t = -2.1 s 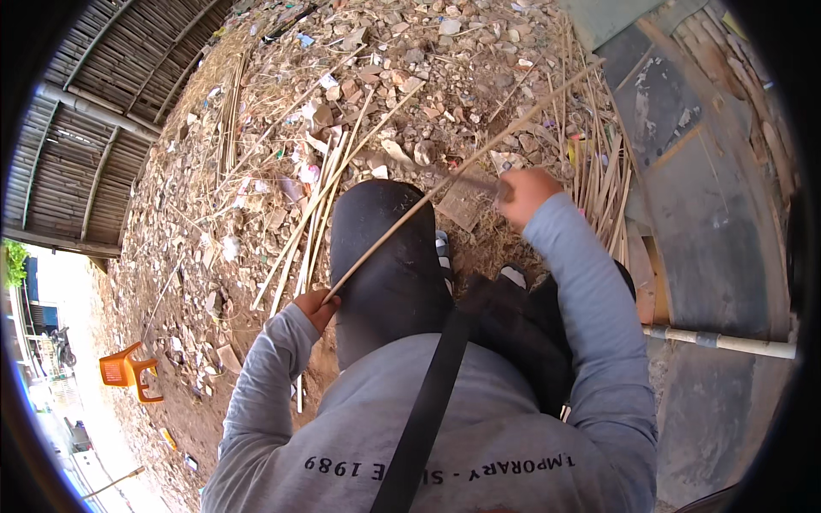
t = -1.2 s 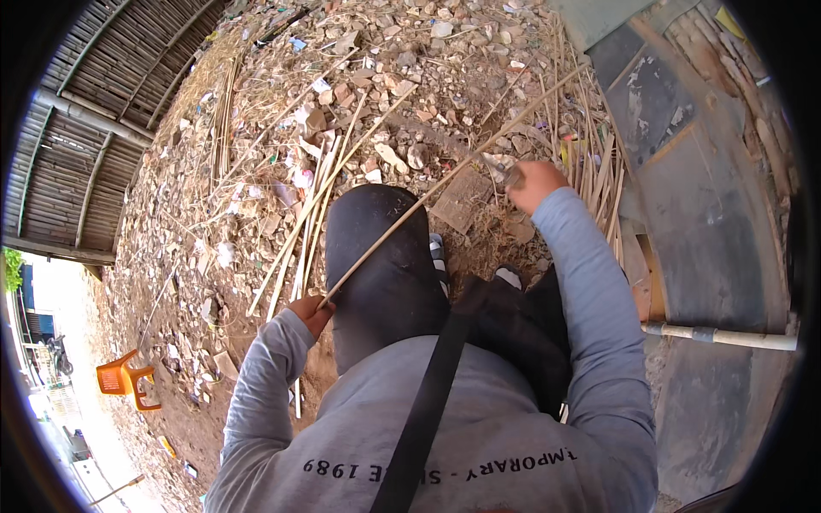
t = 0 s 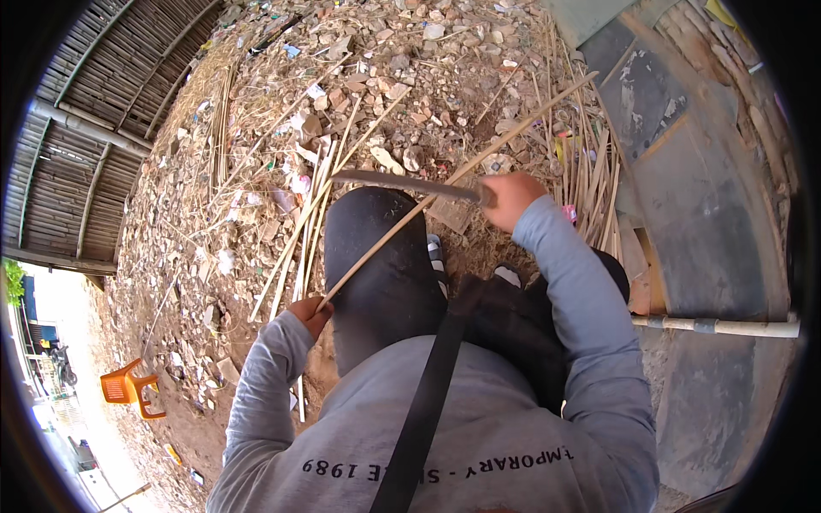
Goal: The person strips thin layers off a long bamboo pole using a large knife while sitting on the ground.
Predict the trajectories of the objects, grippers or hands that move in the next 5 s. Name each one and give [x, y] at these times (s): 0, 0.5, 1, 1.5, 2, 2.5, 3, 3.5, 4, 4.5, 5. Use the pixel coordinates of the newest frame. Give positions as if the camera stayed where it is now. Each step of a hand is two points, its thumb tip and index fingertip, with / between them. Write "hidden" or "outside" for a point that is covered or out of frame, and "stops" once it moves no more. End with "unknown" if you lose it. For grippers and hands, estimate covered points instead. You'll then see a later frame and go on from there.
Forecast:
long thin bamboo strip: [449, 181] [441, 176] [438, 177] [429, 173] [447, 185] [452, 180] [453, 184] [453, 174] [451, 177] [437, 170] [438, 171]
large knife: [413, 185] [454, 162] [461, 129] [433, 140] [423, 159] [462, 102] [462, 107] [401, 170] [389, 206] [401, 176] [398, 178]
left hand: [331, 306]/[328, 313] [335, 304]/[332, 313] [335, 302]/[330, 312] [333, 301]/[328, 314] [331, 298]/[322, 305] [329, 302]/[323, 305] [308, 309]/[296, 303] [321, 313]/[315, 317] [329, 310]/[320, 315] [334, 301]/[324, 307] [334, 297]/[323, 304]
right hand: [488, 198]/[495, 189] [492, 198]/[497, 183] [504, 180]/[507, 171] [485, 189]/[491, 172] [490, 194]/[495, 184] [475, 188]/[471, 174] [481, 184]/[475, 164] [474, 201]/[479, 181] [467, 215]/[471, 198] [467, 219]/[468, 205] [468, 209]/[469, 194]

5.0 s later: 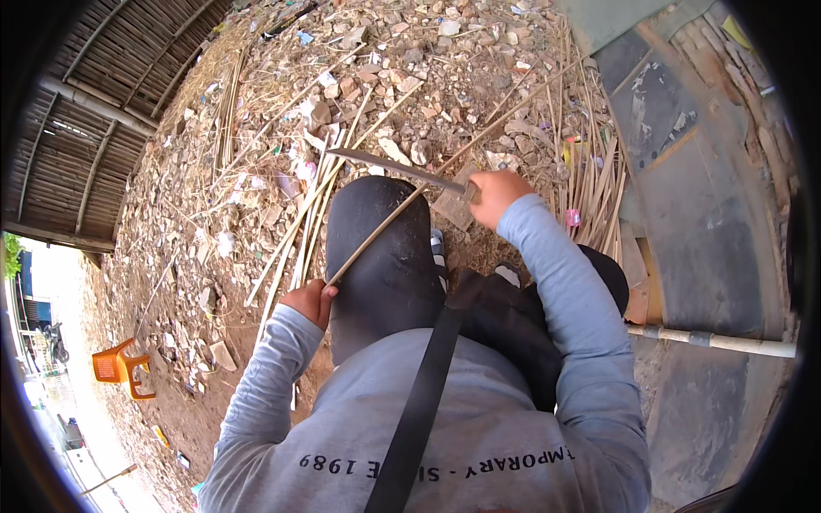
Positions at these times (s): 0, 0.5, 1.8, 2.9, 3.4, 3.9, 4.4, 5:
large knife: [405, 169] [388, 195] [432, 155] [411, 190] [416, 187] [470, 138] [463, 129] [443, 147]
left hand: [333, 286]/[322, 292] [332, 288]/[319, 294] [334, 284]/[321, 288] [314, 305]/[308, 311] [309, 309]/[301, 317] [310, 306]/[304, 314] [307, 303]/[299, 310] [305, 310]/[298, 314]
right hand: [474, 205]/[475, 190] [472, 209]/[472, 192] [496, 190]/[497, 178] [492, 196]/[493, 184] [499, 196]/[500, 182] [513, 185]/[517, 175] [514, 179]/[517, 168] [510, 185]/[510, 176]

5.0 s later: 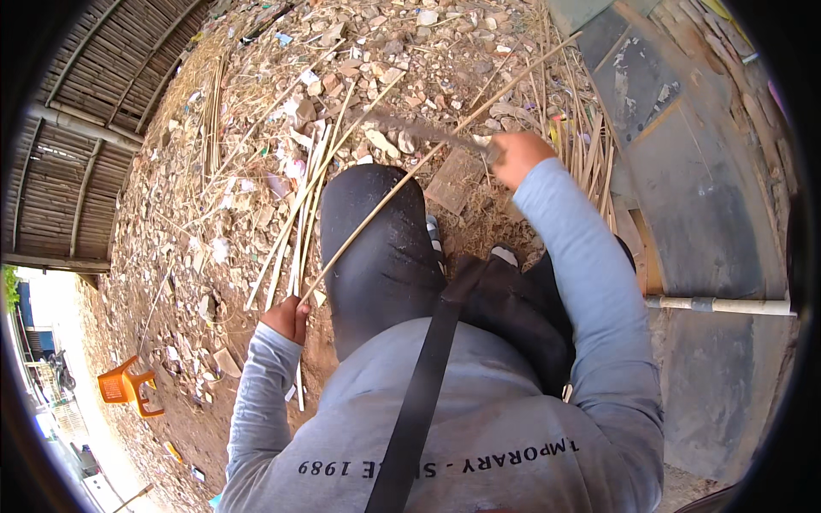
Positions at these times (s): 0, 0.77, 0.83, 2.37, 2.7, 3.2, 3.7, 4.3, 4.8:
long thin bamboo strip: [431, 154] [440, 163] [441, 161] [444, 142] [440, 145] [437, 143] [437, 151] stops
large knife: [430, 132] [438, 123] [480, 101] [374, 191] [377, 185] [375, 178] [374, 187] [376, 183] [412, 143]
left hand: [305, 306]/[298, 311] [297, 302]/[287, 305] [297, 301]/[288, 305] [343, 290]/[330, 296] [345, 290]/[332, 295] [340, 290]/[326, 297] [335, 293]/[323, 304] [331, 297]/[319, 305] [330, 298]/[320, 309]
right hand: [499, 164]/[498, 156] [516, 157]/[517, 140] [526, 149]/[529, 135] [450, 204]/[450, 194] [447, 195]/[454, 186] [447, 192]/[452, 179] [456, 200]/[453, 184] [458, 187]/[456, 173] [478, 171]/[477, 161]

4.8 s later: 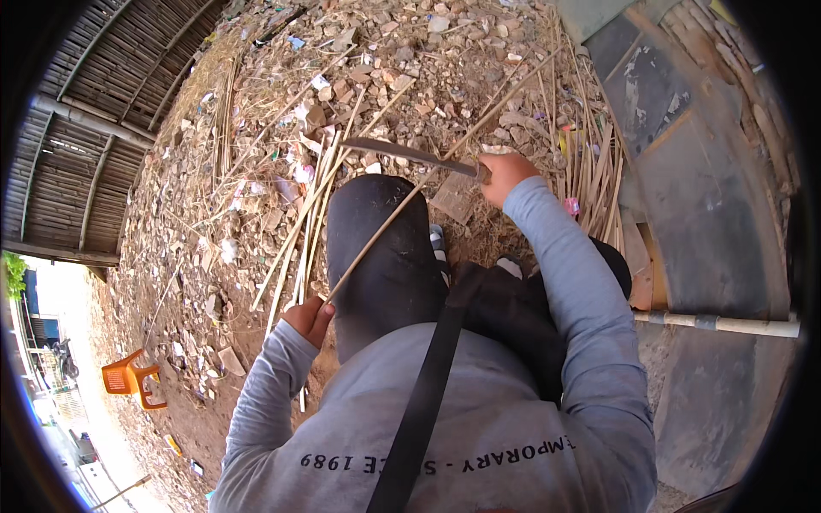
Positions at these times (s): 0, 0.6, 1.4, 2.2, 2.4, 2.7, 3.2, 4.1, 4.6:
long thin bamboo strip: [437, 167] [427, 174] [412, 180] [408, 177] [414, 169] [397, 179] [426, 155] [434, 169] [419, 170]
large knife: [416, 155] [404, 173] [424, 144] [444, 126] [443, 126] [444, 125] [443, 122] [407, 167] [455, 116]
left hand: [332, 306]/[322, 316] [312, 317]/[307, 328] [292, 326]/[288, 338] [293, 315]/[281, 307] [304, 316]/[291, 314] [274, 321]/[260, 303] [301, 288]/[292, 295] [302, 294]/[293, 307] [285, 299]/[280, 312]
right hand: [481, 184]/[481, 174] [482, 186]/[483, 175] [496, 174]/[497, 157] [512, 166]/[513, 145] [507, 166]/[509, 143] [511, 167]/[515, 148] [509, 164]/[514, 152] [485, 181]/[482, 166] [517, 162]/[522, 149]

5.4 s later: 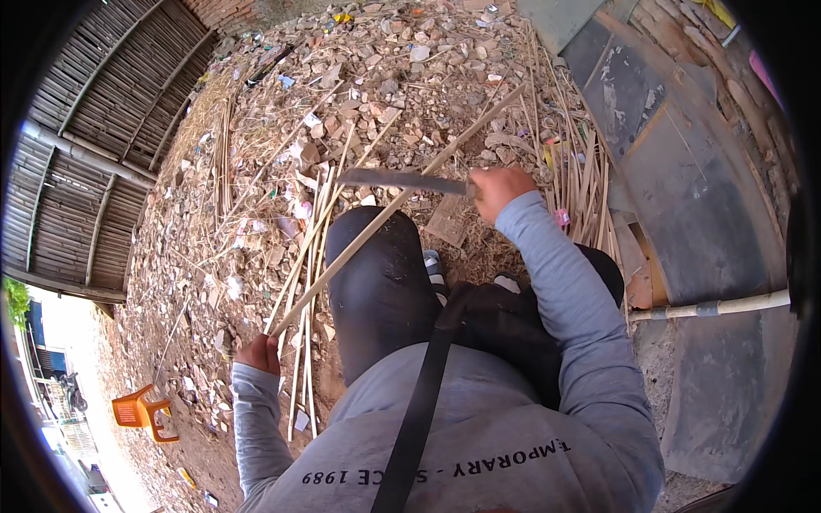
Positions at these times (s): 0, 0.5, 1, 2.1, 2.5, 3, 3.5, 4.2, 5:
large knife: [408, 181] [427, 156] [378, 219] [461, 130] [410, 173] [457, 129] [468, 141] [452, 137] [459, 132]
left hand: [271, 337]/[269, 348] [258, 341]/[256, 350] [262, 342]/[259, 351] [253, 357]/[251, 362] [275, 346]/[271, 352] [272, 343]/[268, 348] [265, 343]/[261, 349] [269, 337]/[263, 344] [263, 338]/[257, 345]
right hand: [481, 196]/[482, 182] [492, 187]/[491, 168] [456, 220]/[451, 206] [507, 173]/[512, 162] [477, 198]/[478, 185] [504, 174]/[503, 164] [506, 174]/[509, 163] [499, 179]/[498, 170] [500, 178]/[503, 166]

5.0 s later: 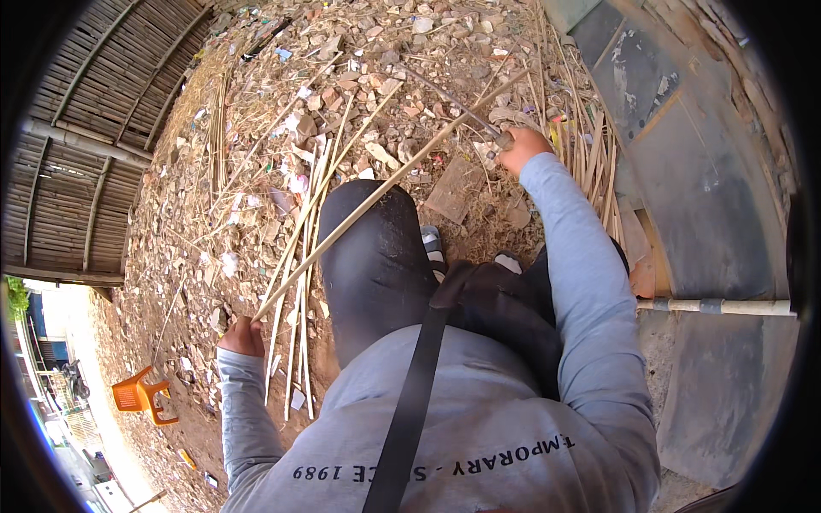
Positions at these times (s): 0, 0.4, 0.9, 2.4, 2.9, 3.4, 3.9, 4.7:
long thin bamboo strip: [386, 186] [385, 187] [390, 191] [418, 180] [425, 191] [426, 188] [423, 188] [419, 185]
large knife: [458, 104] [453, 111] [446, 108] [420, 129] [413, 161] [462, 122] [429, 141] [424, 150]
left hand: [254, 321]/[249, 328] [250, 322]/[245, 331] [249, 327]/[245, 337] [294, 324]/[281, 337] [307, 330]/[299, 343] stops
right hand: [501, 153]/[504, 141] [506, 155]/[507, 143] [508, 154]/[507, 138] [486, 165]/[487, 148] [487, 188]/[486, 174] [508, 165]/[509, 155] [489, 180]/[490, 164] [493, 181]/[491, 167]

